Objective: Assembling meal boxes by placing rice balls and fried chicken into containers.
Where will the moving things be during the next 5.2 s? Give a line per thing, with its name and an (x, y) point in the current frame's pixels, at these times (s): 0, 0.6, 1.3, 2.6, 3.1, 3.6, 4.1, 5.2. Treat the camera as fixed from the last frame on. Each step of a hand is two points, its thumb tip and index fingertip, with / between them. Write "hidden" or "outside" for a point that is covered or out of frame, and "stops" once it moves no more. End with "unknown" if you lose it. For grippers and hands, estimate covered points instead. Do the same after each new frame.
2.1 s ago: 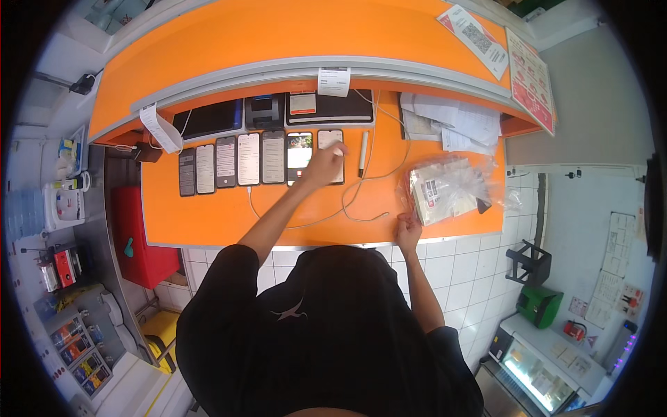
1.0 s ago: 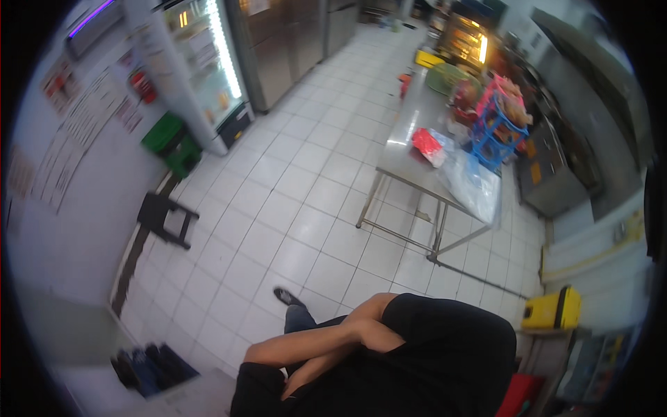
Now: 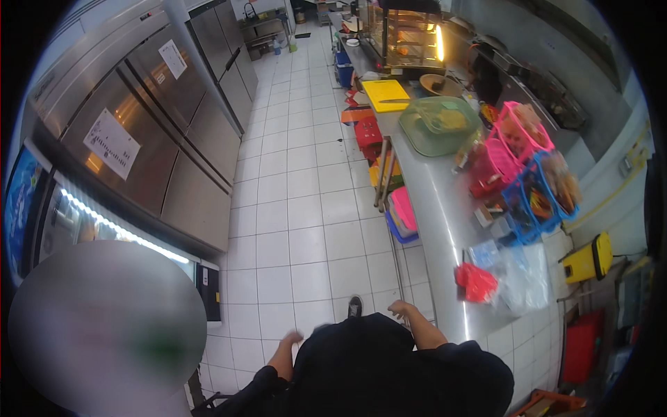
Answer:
white and pink order receipt: hidden hidden (412, 16) (406, 25) (396, 30) (393, 27) (391, 25) (387, 20)
left hand: (305, 332)/(304, 330) (283, 222)/(283, 229) (287, 135)/(287, 140) (368, 8)/(377, 3) (367, 24)/(370, 25) (363, 32)/(364, 33) (366, 36)/(367, 37) (368, 38)/(371, 40)
right hand: (389, 308)/(390, 308) (355, 211)/(357, 217) (350, 76)/(350, 79) outside stops

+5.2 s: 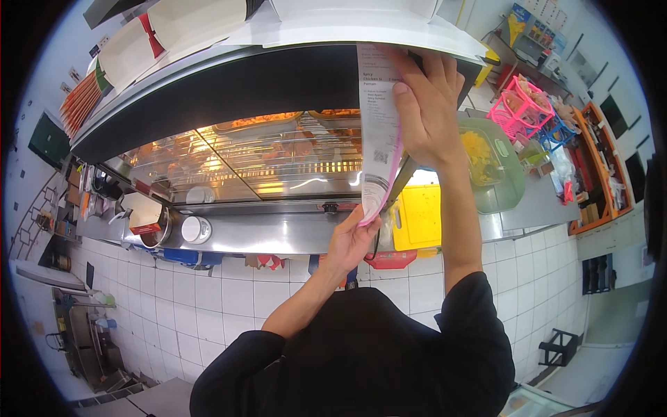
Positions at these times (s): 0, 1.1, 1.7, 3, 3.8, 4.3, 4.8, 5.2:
white and pink order receipt: (379, 130) (373, 125) (390, 104) stops
red and white meal box: (125, 56) (125, 56) (125, 56) (85, 68) (232, 259) (236, 254) (254, 251) (220, 223)
red and white meal box: hidden hidden hidden (102, 50) (228, 259) (230, 253) (259, 251) (279, 232)
left hand: (356, 210)/(366, 207) (357, 203)/(360, 207) (302, 208)/(311, 210) (78, 167)/(80, 165) (229, 239)/(235, 226) (227, 242)/(236, 233) (219, 224)/(230, 217) (211, 216)/(208, 202)
right hand: (400, 91)/(389, 61) (398, 97)/(390, 56) (400, 118)/(408, 78) (72, 55)/(82, 42) (227, 249)/(227, 256) (226, 253)/(228, 258) (272, 259)/(275, 265) (293, 223)/(287, 223)

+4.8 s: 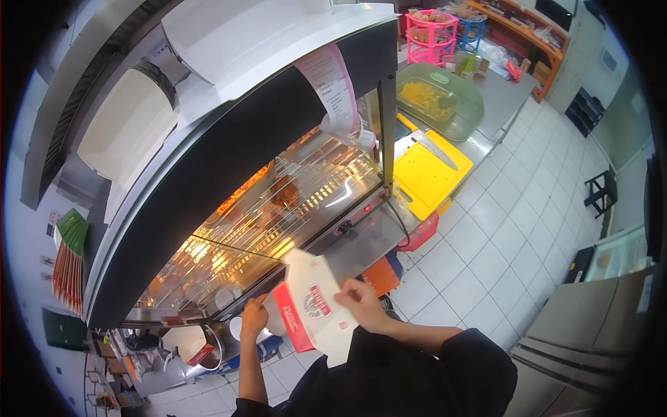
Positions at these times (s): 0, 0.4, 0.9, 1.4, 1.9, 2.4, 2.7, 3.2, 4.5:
red and white meal box: (310, 308) (262, 306) (250, 314) stops
red and white meal box: (315, 304) (318, 278) (314, 271) stops
rice cooker lid: (126, 307) (126, 307) (126, 307) (126, 307) (121, 305) (95, 277) (97, 259) stops
left hand: (262, 307)/(267, 296) (250, 306)/(239, 295) (274, 380)/(270, 375) (207, 398)/(208, 394) (133, 362)/(125, 356) (69, 290)/(61, 284) (60, 268)/(54, 259) (59, 265)/(55, 257) (61, 270)/(56, 262)
right hand: (333, 302)/(339, 304) (325, 262)/(319, 266) (285, 303)/(286, 298) (143, 349)/(134, 339) (113, 331)/(107, 322) (92, 297)/(93, 292) (145, 288)/(153, 277) (155, 292)/(157, 273) (155, 285)/(154, 271)

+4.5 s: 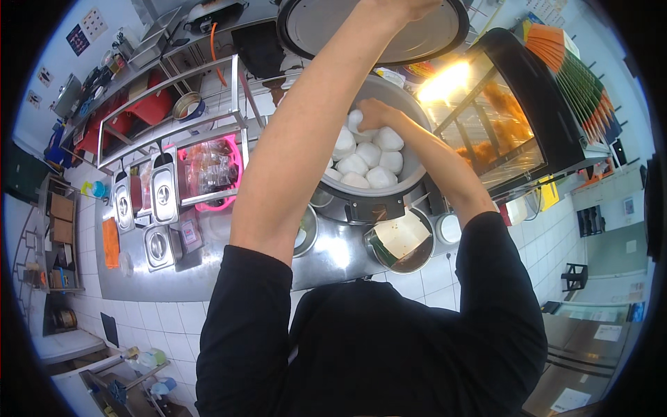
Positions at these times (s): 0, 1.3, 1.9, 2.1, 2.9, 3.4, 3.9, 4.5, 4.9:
rice cooker lid: (373, 26) (311, 51) (374, 128) (377, 129) (377, 129) (377, 129) hidden hidden hidden
paper-wrapped rice ball: hidden (458, 257) (536, 371) (534, 365) (499, 263) (474, 219) stops
paper-wrapped rice ball: hidden (489, 288) (552, 386) (557, 373) (514, 262) (517, 234) (519, 212) (507, 212) (507, 212)
paper box with red and green sides: (401, 237) (401, 237) (401, 237) (401, 237) (357, 282) (341, 253) (367, 254) stops
left hand: outside (450, 35)/(457, 5) (387, 221)/(395, 200) (379, 222)/(380, 204) (319, 305)/(303, 301) (306, 289)/(298, 287) (454, 256)/(445, 257) (458, 240)/(446, 245) (517, 226)/(508, 232)
right hand: (361, 130)/(360, 113) (498, 291)/(481, 234) (561, 384)/(566, 361) (558, 371)/(561, 353) (522, 254)/(504, 248) (478, 212)/(467, 209) (523, 205)/(513, 203) (533, 203)/(531, 204) (547, 201)/(548, 201)

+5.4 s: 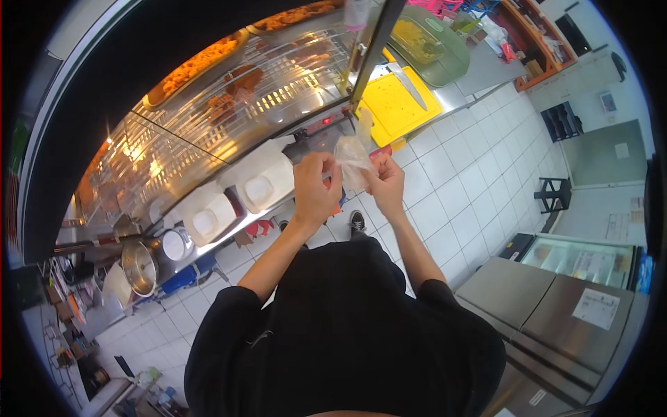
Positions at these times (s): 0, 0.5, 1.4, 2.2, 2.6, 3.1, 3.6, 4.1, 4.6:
fried chicken piece: hidden hidden hidden hidden hidden hidden hidden (321, 47) (326, 83)
left hand: (338, 171)/(333, 162) (415, 184)/(415, 179) (430, 192)/(432, 188) (376, 204)/(362, 193) (331, 223)/(324, 216) (318, 227)/(315, 221) (300, 201)/(299, 198) (243, 236)/(244, 234) (187, 232)/(168, 242)
right hand: (362, 170)/(368, 172) (412, 183)/(402, 173) (440, 147)/(410, 132) (343, 84)/(354, 65) (313, 91)/(315, 74) (282, 60)/(283, 38) (281, 63)/(291, 42) (322, 47)/(327, 38) (328, 70)/(312, 74)

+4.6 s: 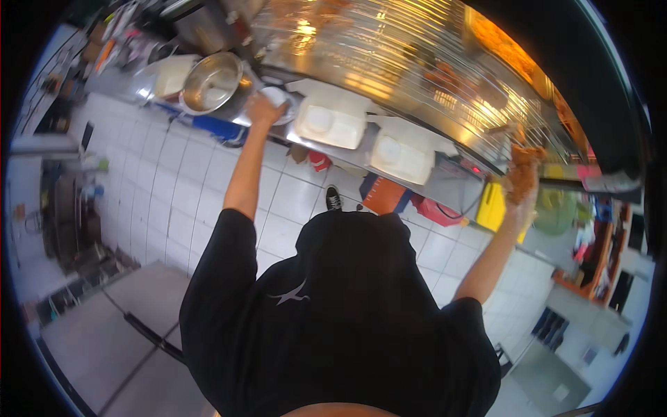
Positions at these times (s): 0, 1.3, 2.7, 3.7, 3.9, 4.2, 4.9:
red and white meal box: (330, 119) (330, 119) (330, 119) (309, 106) (307, 107) (310, 105) (323, 115)
paper-wrapped rice ball: (319, 120) (319, 120) (319, 120) (298, 108) (296, 108) (299, 102) (311, 111)
small white kitchen scale: (275, 104) (274, 105) (273, 109) (307, 138) stops
fried chicken piece: (523, 165) (412, 160) stops
fried chicken piece: (520, 183) (444, 189) (350, 155) (333, 146) (336, 146) (340, 142) (350, 157)
left hand: (286, 106)/(258, 93) (293, 131)/(291, 123) (282, 113)/(266, 92) (297, 130)/(287, 113) (290, 136)/(278, 124) (307, 135)/(283, 109) (316, 146)/(307, 123)
right hand: (534, 162)/(524, 149) (461, 175)/(443, 170) (352, 137)/(356, 138) (336, 129)/(329, 134) (332, 129)/(327, 138) (339, 128)/(338, 136) (351, 138)/(347, 140)

